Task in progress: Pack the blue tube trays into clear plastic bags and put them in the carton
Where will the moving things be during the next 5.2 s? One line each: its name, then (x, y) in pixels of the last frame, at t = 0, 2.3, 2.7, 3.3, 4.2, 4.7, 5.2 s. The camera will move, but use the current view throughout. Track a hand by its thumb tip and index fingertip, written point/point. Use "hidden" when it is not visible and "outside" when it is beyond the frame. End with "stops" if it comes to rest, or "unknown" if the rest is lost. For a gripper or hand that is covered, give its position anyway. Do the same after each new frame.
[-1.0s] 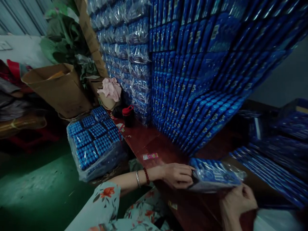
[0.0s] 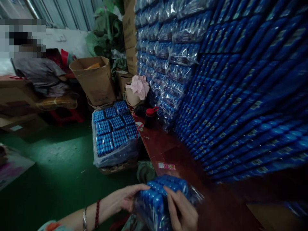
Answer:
bagged tray of blue tubes: (164, 200) (113, 104) hidden hidden hidden hidden hidden
block of blue tubes: (291, 134) (291, 134) (291, 134) (291, 134) (291, 134) (299, 139) outside
blue cardboard display tray: (274, 217) (274, 217) (274, 217) outside outside outside outside
left hand: (149, 188)/(152, 195) (136, 150)/(137, 143) (166, 184)/(174, 177) outside outside/(264, 126) (291, 162)/(250, 121) outside
right hand: (170, 200)/(164, 189) (151, 148)/(156, 139) (142, 191)/(140, 188) outside outside unknown

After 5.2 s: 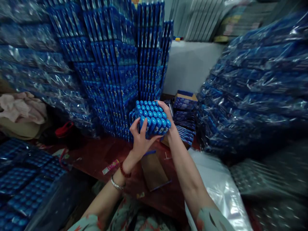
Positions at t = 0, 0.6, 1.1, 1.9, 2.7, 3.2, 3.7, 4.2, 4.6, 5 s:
block of blue tubes: (152, 117) (156, 166) (152, 165) (150, 166) (150, 162) (163, 180) stops
blue cardboard display tray: (154, 171) hidden hidden (150, 173) (150, 169) (163, 189) stops
clear plastic bag: (219, 191) (219, 191) (219, 191) (219, 191) (219, 191) (219, 191) (219, 191) (219, 191) (219, 191) (266, 205)
thin clear peel-off strip: (163, 192) (163, 192) (163, 192) (163, 192) (163, 192) (163, 192) (156, 197) hidden hidden hidden
left hand: (159, 135)/(146, 120) (159, 186)/(154, 174) (153, 182)/(149, 168) (151, 187)/(134, 161) (148, 174)/(136, 157) (140, 188)/(135, 177) (141, 180)/(140, 180) (146, 201)/(148, 203) (152, 203)/(153, 201) (200, 199)/(209, 178)
right hand: (159, 101)/(156, 101) (159, 153)/(157, 149) (155, 153)/(155, 149) (165, 171)/(164, 166) (167, 168)/(166, 159) (165, 189)/(162, 190) (165, 219)/(158, 214) unknown

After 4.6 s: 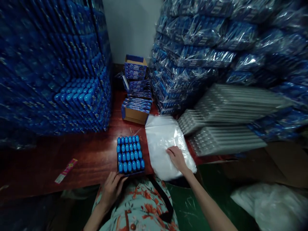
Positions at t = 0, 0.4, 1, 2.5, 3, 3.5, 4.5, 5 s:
clear plastic bag: (167, 145) (169, 150) (166, 147) (126, 130) (130, 144) (131, 140) (123, 153) (123, 163)
left hand: (122, 179)/(123, 177) (157, 155)/(161, 137) (155, 129)/(150, 131) unknown
right hand: (168, 149)/(167, 153) (165, 140)/(166, 145) (159, 129)/(160, 130) (141, 138)/(136, 137) (142, 153)/(139, 149) unknown

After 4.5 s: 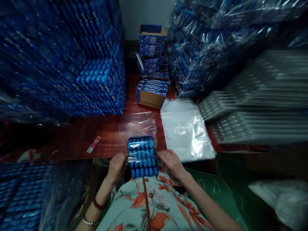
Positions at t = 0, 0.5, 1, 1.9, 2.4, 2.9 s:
block of blue tubes: (142, 157) (142, 157) (138, 136) (133, 113) (125, 120) (122, 116)
blue cardboard display tray: (142, 159) (142, 159) (138, 142) (134, 126) (130, 128) (128, 126)
clear plastic bag: (140, 133) (139, 142) (139, 137) (132, 110) (125, 117) (122, 116)
thin clear peel-off strip: hidden hidden hidden (130, 87) (110, 91) (153, 74)
left hand: (125, 158)/(129, 156) (127, 179)/(131, 180) (124, 159)/(125, 163) (104, 92)/(111, 94) (106, 94)/(112, 95) (92, 99)/(104, 99)
right hand: (162, 158)/(156, 155) (162, 173)/(160, 173) (162, 151)/(158, 153) (157, 80)/(163, 80) (112, 99)/(107, 96) (203, 24)/(187, 25)

